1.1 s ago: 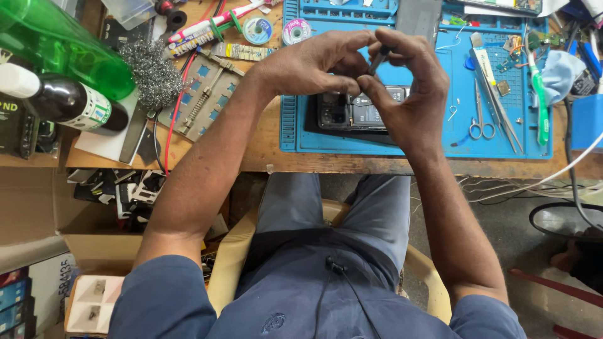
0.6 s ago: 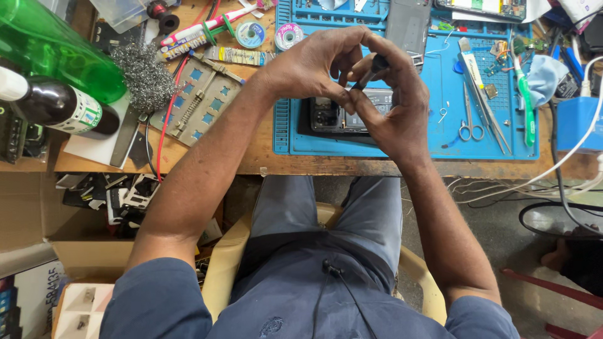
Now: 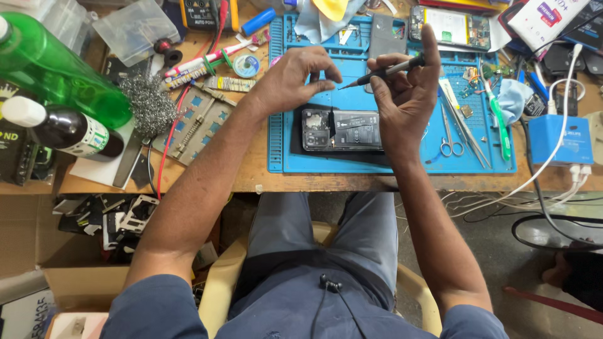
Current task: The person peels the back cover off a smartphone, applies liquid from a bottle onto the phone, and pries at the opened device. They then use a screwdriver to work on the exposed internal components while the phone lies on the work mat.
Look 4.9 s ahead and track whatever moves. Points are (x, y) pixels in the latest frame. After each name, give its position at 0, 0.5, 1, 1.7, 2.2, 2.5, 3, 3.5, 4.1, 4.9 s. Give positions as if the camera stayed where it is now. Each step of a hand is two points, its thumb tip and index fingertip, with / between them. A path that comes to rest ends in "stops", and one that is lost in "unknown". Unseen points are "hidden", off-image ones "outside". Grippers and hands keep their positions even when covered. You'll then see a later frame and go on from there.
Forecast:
black precision screwdriver: (382, 73) (456, 84) (429, 119) (423, 107) (421, 108) (421, 107) (425, 94) (445, 90) (428, 95) (422, 92)
left hand: (336, 90)/(338, 81) (334, 95)/(341, 88) (359, 151)/(376, 108) (357, 151)/(380, 118) (356, 151)/(379, 118) (356, 153)/(380, 119) (403, 116)/(427, 78) (383, 110)/(388, 100) (376, 135)/(382, 112) (404, 106)/(428, 71)
right hand: (371, 79)/(430, 37) (437, 90)/(514, 66) (415, 123)/(458, 96) (410, 111)/(450, 82) (409, 112)/(448, 84) (402, 110)/(441, 78) (405, 108)/(441, 62) (426, 96)/(492, 58) (412, 101)/(458, 65) (413, 103)/(438, 56)

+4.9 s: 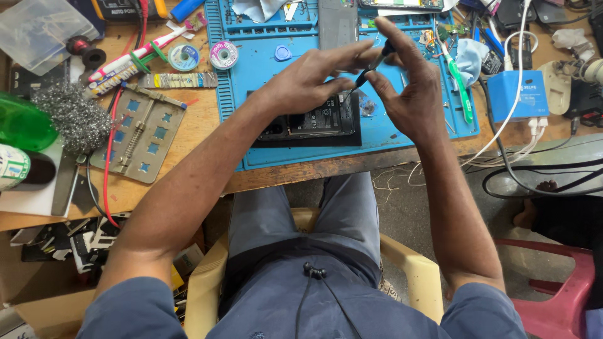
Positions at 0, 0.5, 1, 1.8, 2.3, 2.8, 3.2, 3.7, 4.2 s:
black precision screwdriver: (371, 67) (386, 49) (421, 61) (426, 69) (388, 55) (403, 54) (385, 82) (377, 83) (379, 80)
left hand: (356, 85)/(375, 43) (372, 79)/(389, 33) (362, 82)/(371, 59) (365, 88)/(371, 74) (354, 73)/(373, 45) (351, 85)/(350, 78) (305, 83)/(304, 72) (346, 99)/(352, 87) (363, 96)/(376, 65)
right hand: (364, 79)/(381, 24) (373, 69)/(392, 15) (398, 74)/(432, 31) (402, 85)/(442, 39) (370, 83)/(408, 34) (389, 64)/(455, 19) (370, 92)/(410, 51) (358, 93)/(393, 52) (349, 89)/(388, 51)

